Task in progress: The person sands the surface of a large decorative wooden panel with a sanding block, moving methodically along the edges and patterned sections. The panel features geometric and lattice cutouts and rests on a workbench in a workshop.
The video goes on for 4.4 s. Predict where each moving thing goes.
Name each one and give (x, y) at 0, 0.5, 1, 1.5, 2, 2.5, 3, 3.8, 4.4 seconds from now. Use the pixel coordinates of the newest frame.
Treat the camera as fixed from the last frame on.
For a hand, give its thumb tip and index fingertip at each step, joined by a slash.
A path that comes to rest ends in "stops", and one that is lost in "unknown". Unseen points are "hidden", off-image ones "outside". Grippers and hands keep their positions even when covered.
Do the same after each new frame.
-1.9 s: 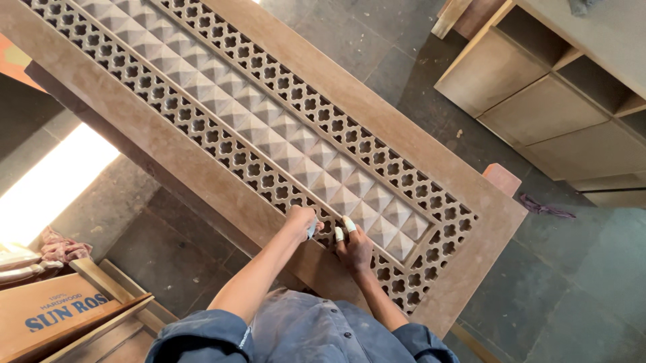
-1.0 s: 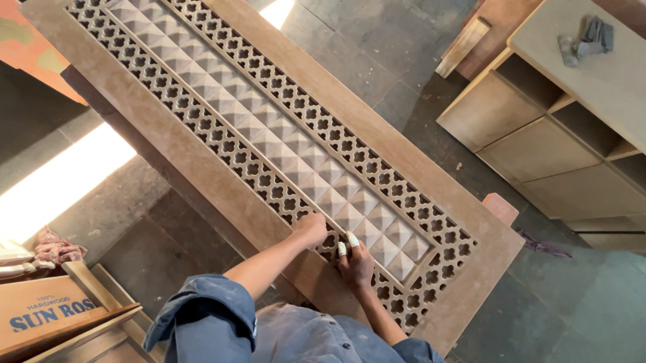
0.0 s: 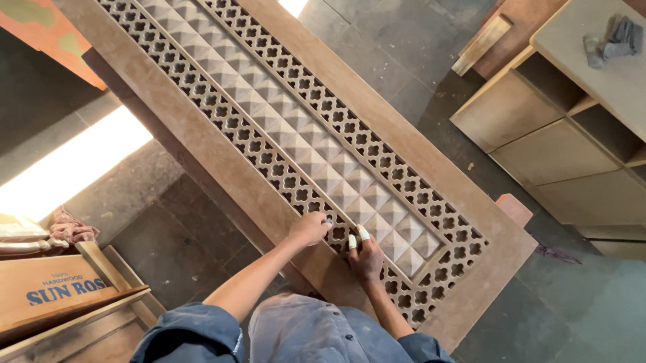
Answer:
folded dark gray sandpaper strip: (328, 222) (329, 226) (323, 223) (351, 238) hidden hidden hidden (326, 239) hidden
left hand: (331, 224)/(327, 227) (327, 230)/(325, 226) (322, 224)/(317, 230) (338, 242)/(338, 243) (340, 245)/(339, 242) (338, 250)/(338, 245) (339, 250)/(337, 246) (345, 231)/(344, 235) (329, 238)/(327, 238)
right hand: (353, 239)/(359, 226) (358, 238)/(362, 229) (367, 240)/(372, 225) (362, 241)/(371, 225) (361, 240)/(370, 225) (363, 239)/(372, 223) (363, 238)/(371, 225) (359, 241)/(364, 230) (359, 242)/(365, 230)

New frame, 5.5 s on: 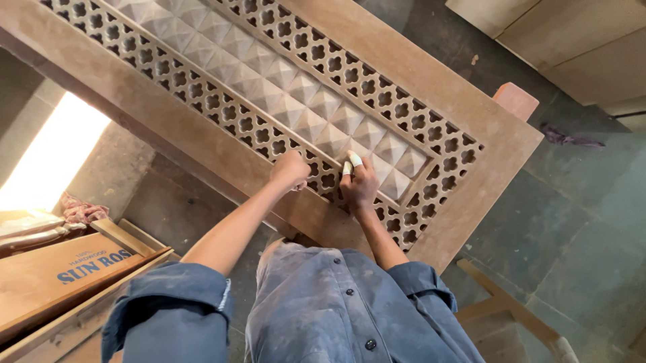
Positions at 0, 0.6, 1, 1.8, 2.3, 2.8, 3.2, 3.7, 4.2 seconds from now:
folded dark gray sandpaper strip: (300, 186) (302, 186) (303, 187) (306, 186) (305, 202) (330, 195) (318, 171) (315, 169) (326, 179)
left hand: (301, 172)/(303, 178) (313, 176)/(312, 178) (308, 169)/(310, 170) (317, 173)/(318, 178) (302, 186)/(303, 184) (297, 195)/(290, 182) (283, 171)/(267, 158) (288, 170)/(273, 154) (288, 171)/(273, 153)
right hand: (348, 166)/(349, 153) (345, 168)/(347, 153) (342, 168)/(346, 152) (339, 170)/(342, 155) (347, 168)/(346, 158) (327, 204)/(323, 193) (342, 194)/(334, 176) (327, 184)/(325, 177) (326, 186)/(328, 174)

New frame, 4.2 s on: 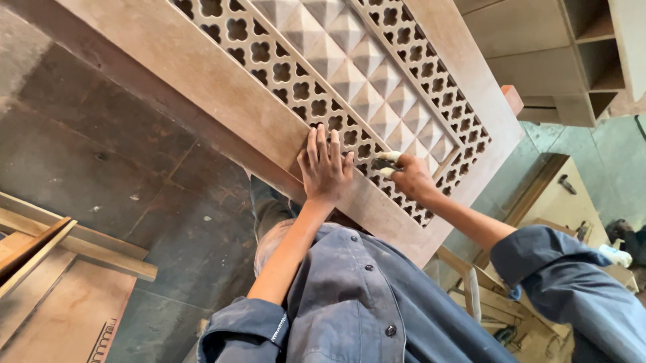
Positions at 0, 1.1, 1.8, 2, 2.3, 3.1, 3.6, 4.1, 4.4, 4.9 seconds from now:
folded dark gray sandpaper strip: (382, 163) (369, 176) (379, 175) (388, 172) (382, 167) (390, 171) (377, 179) (374, 171) (371, 171) (370, 177)
right hand: (384, 172)/(380, 157) (379, 178)/(375, 174) (388, 181)/(381, 172) (396, 181)/(390, 178) (386, 178)/(379, 170) (395, 173)/(387, 169) (379, 174)/(375, 171) (377, 172)/(373, 165) (377, 178)/(372, 167) (381, 180)/(380, 182)

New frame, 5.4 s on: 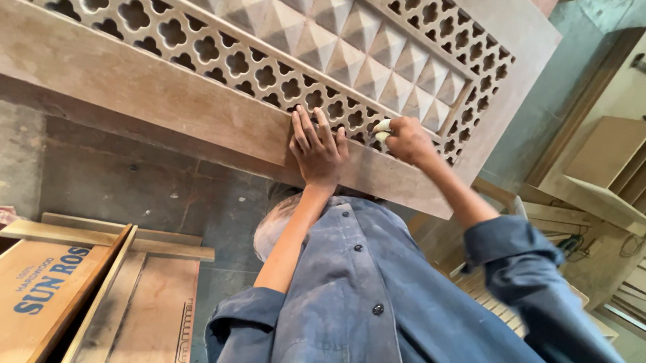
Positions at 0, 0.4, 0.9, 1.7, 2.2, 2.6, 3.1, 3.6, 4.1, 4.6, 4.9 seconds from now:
folded dark gray sandpaper strip: (382, 131) (354, 135) (356, 133) (370, 143) (335, 124) (360, 108) (390, 185) (398, 208) (400, 252) (432, 245) (464, 220)
left hand: (340, 131)/(316, 111) (340, 131)/(315, 112) (339, 132)/(317, 112) (342, 133)/(335, 115) (304, 155)/(279, 134) (319, 151)/(315, 140) (376, 170)/(373, 167) (392, 211)/(391, 204) (392, 242)/(389, 242) (436, 251)/(427, 242) (473, 228)/(466, 224)
right hand: (383, 139)/(380, 135) (363, 136)/(364, 139) (367, 132)/(367, 136) (371, 148)/(365, 136) (343, 124)/(338, 122) (366, 115)/(354, 107) (391, 172)/(381, 154) (402, 212)/(403, 186) (406, 261)/(404, 248) (434, 245)/(424, 233) (468, 215)/(460, 207)

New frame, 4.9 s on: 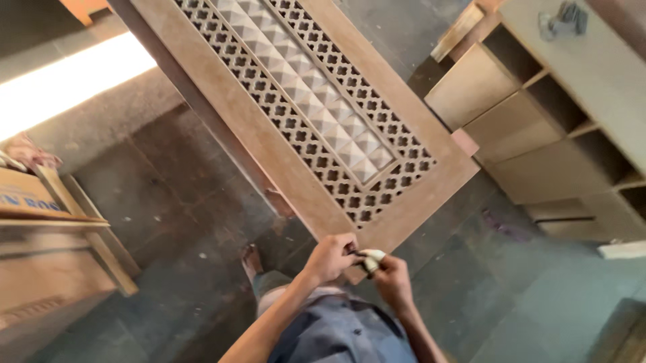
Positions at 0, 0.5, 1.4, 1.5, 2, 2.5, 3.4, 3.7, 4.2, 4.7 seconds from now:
folded dark gray sandpaper strip: (358, 257) (344, 262) (328, 156) (322, 148) (320, 156) (324, 147) (329, 148) (328, 146) (323, 147) (333, 144)
left hand: (360, 258)/(354, 252) (343, 261)/(344, 259) (300, 163)/(303, 161) (293, 164)/(286, 165) (302, 163)/(289, 162) stops
right hand: (366, 261)/(361, 251) (356, 270)/(348, 257) (336, 156)/(336, 159) (331, 149)/(333, 151) (336, 162)/(331, 158) (343, 145)/(334, 149) (339, 141)/(335, 149) (345, 132)/(344, 136) (345, 132)/(339, 135) (338, 140)/(336, 146)

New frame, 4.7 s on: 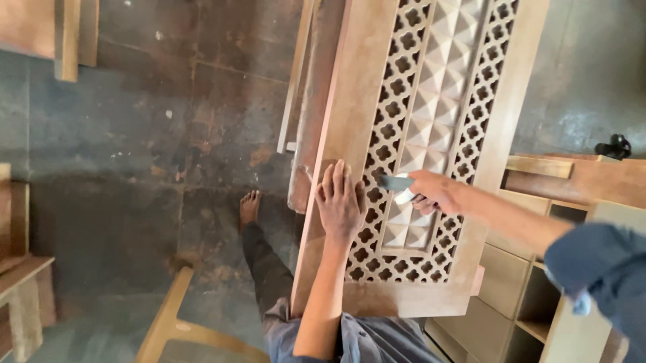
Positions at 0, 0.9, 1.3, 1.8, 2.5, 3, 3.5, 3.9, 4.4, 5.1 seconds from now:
folded dark gray sandpaper strip: (395, 183) (395, 188) (379, 202) (384, 198) (380, 199) (399, 189) (382, 193) (380, 193) (365, 197) (368, 200)
right hand: (404, 186)/(395, 186) (407, 206)/(395, 187) (384, 221)/(382, 209) (389, 206)/(392, 208) (408, 212)/(398, 203) (404, 204)/(395, 198) (399, 212)/(387, 202) (399, 211)/(394, 208) (375, 197)/(365, 197) (381, 210)/(367, 207)

